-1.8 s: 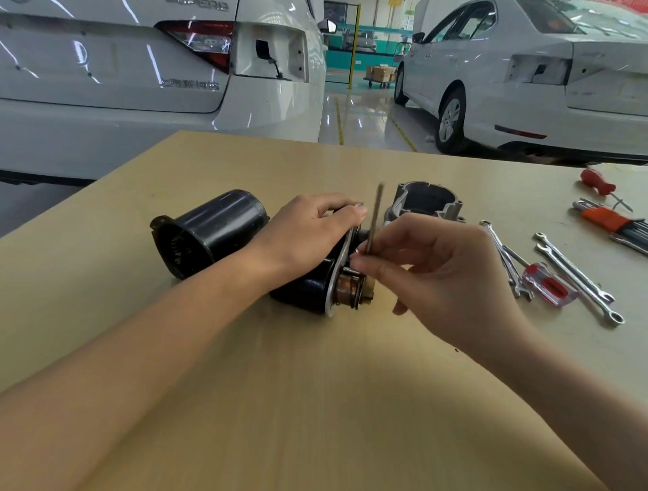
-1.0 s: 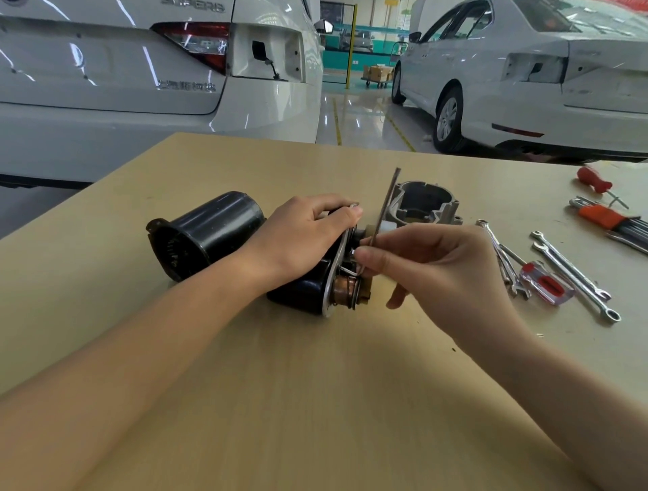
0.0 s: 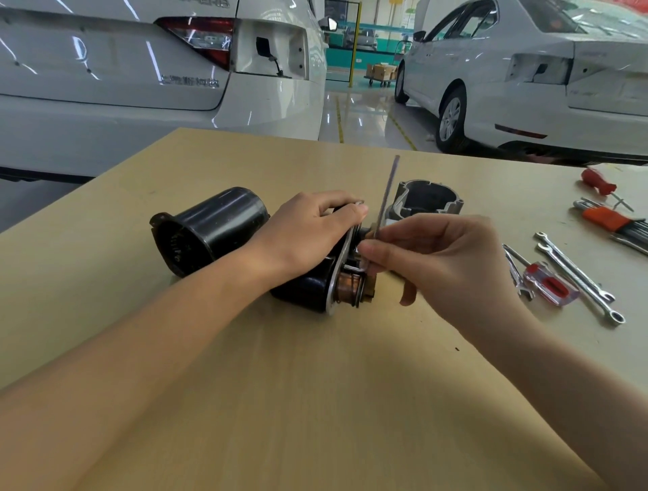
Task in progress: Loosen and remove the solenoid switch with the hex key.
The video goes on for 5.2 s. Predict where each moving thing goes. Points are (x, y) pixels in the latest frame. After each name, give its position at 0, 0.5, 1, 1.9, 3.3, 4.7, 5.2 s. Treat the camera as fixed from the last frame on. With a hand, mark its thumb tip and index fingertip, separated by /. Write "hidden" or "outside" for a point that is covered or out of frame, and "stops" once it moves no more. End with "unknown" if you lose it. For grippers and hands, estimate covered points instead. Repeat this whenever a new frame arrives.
L-shaped hex key: (384, 208) (364, 282) (390, 209) (342, 330) (340, 341) (388, 212) (352, 327)
right hand: (361, 247)/(366, 241) (365, 266)/(364, 264) (372, 247)/(369, 240) (371, 278)/(362, 288) (373, 281)/(366, 297) (372, 249)/(371, 239) (368, 283)/(362, 289)

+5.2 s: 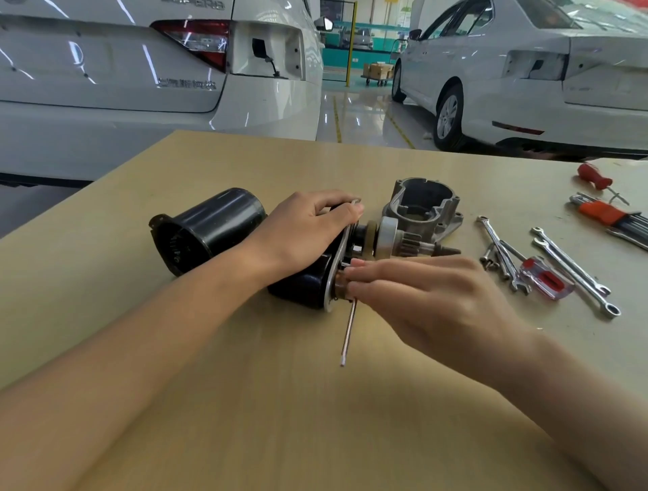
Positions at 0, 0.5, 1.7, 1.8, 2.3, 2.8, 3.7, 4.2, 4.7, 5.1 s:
L-shaped hex key: (350, 324) (391, 206) (357, 307) (386, 233) (382, 210) (381, 213) (370, 242) (382, 215) stops
right hand: (365, 280)/(360, 286) (366, 249)/(372, 242) (367, 273)/(368, 280) (359, 260)/(372, 261) (365, 250)/(368, 242) (362, 247)/(368, 241) (364, 248)/(382, 251) (364, 237)/(365, 242) stops

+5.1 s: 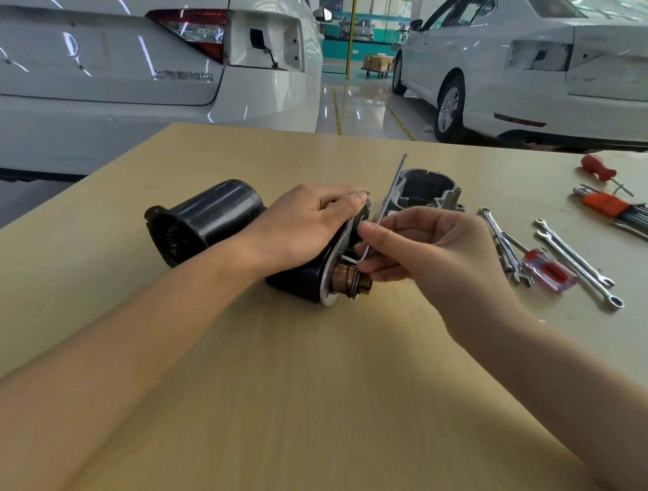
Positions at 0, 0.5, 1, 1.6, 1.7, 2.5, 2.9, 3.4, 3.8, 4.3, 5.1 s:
L-shaped hex key: (386, 205) (328, 293) (386, 212) (384, 197) (385, 198) (391, 204) (381, 196) (378, 221) (345, 300) (395, 198) (395, 257)
left hand: (362, 190)/(374, 188) (363, 193)/(374, 189) (361, 193)/(377, 199) (364, 192)/(380, 199) (364, 192)/(382, 203) (363, 193)/(379, 192) (364, 193)/(380, 199) (362, 193)/(377, 191) (363, 193)/(375, 190) (368, 212)/(387, 206) (353, 203)/(370, 194)
right hand: (361, 229)/(367, 233) (345, 263)/(353, 265) (363, 240)/(368, 235) (358, 229)/(368, 225) (358, 229)/(369, 226) (360, 237)/(374, 229) (354, 232)/(367, 225) (352, 250)/(373, 247) (364, 261)/(360, 273) (367, 228)/(375, 232) (404, 270)/(395, 279)

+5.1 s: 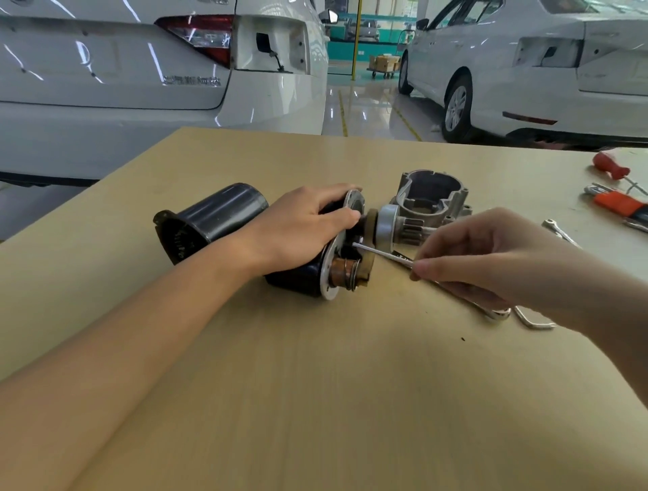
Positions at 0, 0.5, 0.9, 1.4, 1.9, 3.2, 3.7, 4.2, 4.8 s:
L-shaped hex key: (400, 260) (390, 265) (388, 261) (392, 261) (390, 262) (398, 251) (384, 253) (378, 257) (409, 246)
starter drive assembly with plate and pinion gear: (358, 238) (358, 239) (358, 238) (358, 239) (358, 239) (354, 237) (346, 234) (349, 235) (356, 236)
left hand: (358, 206)/(375, 196) (356, 209)/(372, 204) (357, 207)/(374, 198) (357, 206)/(373, 192) (357, 207)/(375, 191) (351, 205)/(370, 196) (344, 203)/(361, 198) (351, 204)/(353, 177) (365, 194)/(355, 180)
right hand: (410, 274)/(401, 283) (390, 271)/(390, 278) (399, 275)/(388, 277) (403, 275)/(391, 277) (394, 276)/(394, 282) (458, 286)/(408, 249) (395, 274)/(402, 272) (386, 267)/(371, 266) (417, 258)/(414, 274)

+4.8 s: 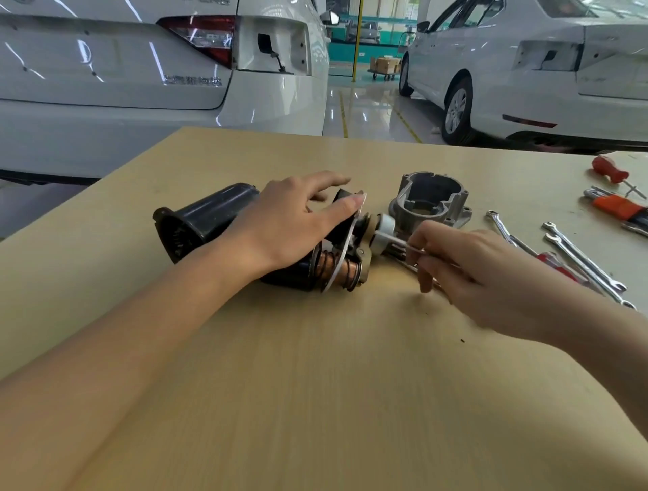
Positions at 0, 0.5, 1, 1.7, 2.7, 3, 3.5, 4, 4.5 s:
L-shaped hex key: (410, 247) (388, 249) (381, 253) (383, 252) (370, 253) (370, 245) (372, 248) (365, 239) (372, 244)
left hand: (367, 195)/(356, 181) (365, 269)/(341, 245) (350, 272)/(327, 268) (353, 273)/(335, 268) (356, 266)/(352, 256) (365, 262)/(360, 249) (369, 265)/(364, 247) (375, 275)/(380, 255) (372, 282)/(371, 258)
right hand: (417, 259)/(414, 275) (348, 259)/(347, 248) (345, 258)/(342, 257) (349, 257)/(344, 257) (348, 256)/(349, 253) (350, 255)/(346, 253) (349, 258)/(352, 250) (351, 257)/(354, 259) (350, 259)/(346, 251)

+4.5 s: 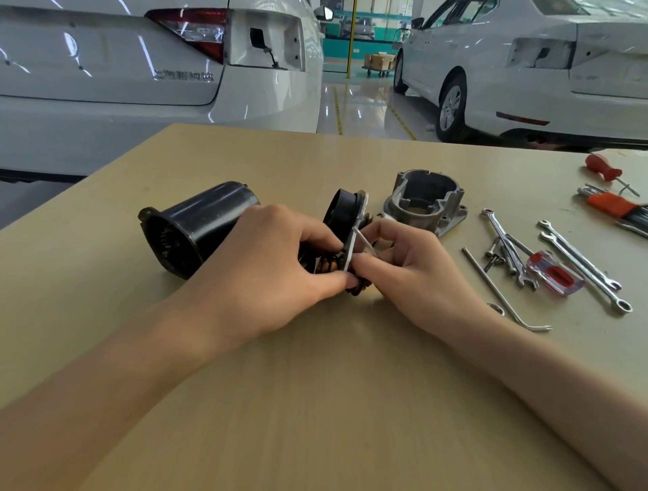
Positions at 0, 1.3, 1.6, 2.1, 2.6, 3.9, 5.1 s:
L-shaped hex key: (368, 244) (381, 224) (367, 233) (367, 236) (359, 238) (383, 250) (381, 248)
starter drive assembly with plate and pinion gear: (350, 233) (348, 237) (344, 236) (345, 238) (346, 241) (362, 252) (363, 251)
left hand: (368, 284)/(366, 259) (341, 222)/(348, 241) (338, 239)/(338, 253) (335, 240)/(339, 249) (341, 248)/(350, 252) (353, 261)/(359, 265) (362, 260)/(369, 263)
right hand: (345, 260)/(341, 251) (354, 243)/(344, 255) (347, 249)/(336, 256) (343, 255)/(338, 256) (345, 254)/(338, 258) (356, 276)/(357, 278) (354, 279)/(360, 275)

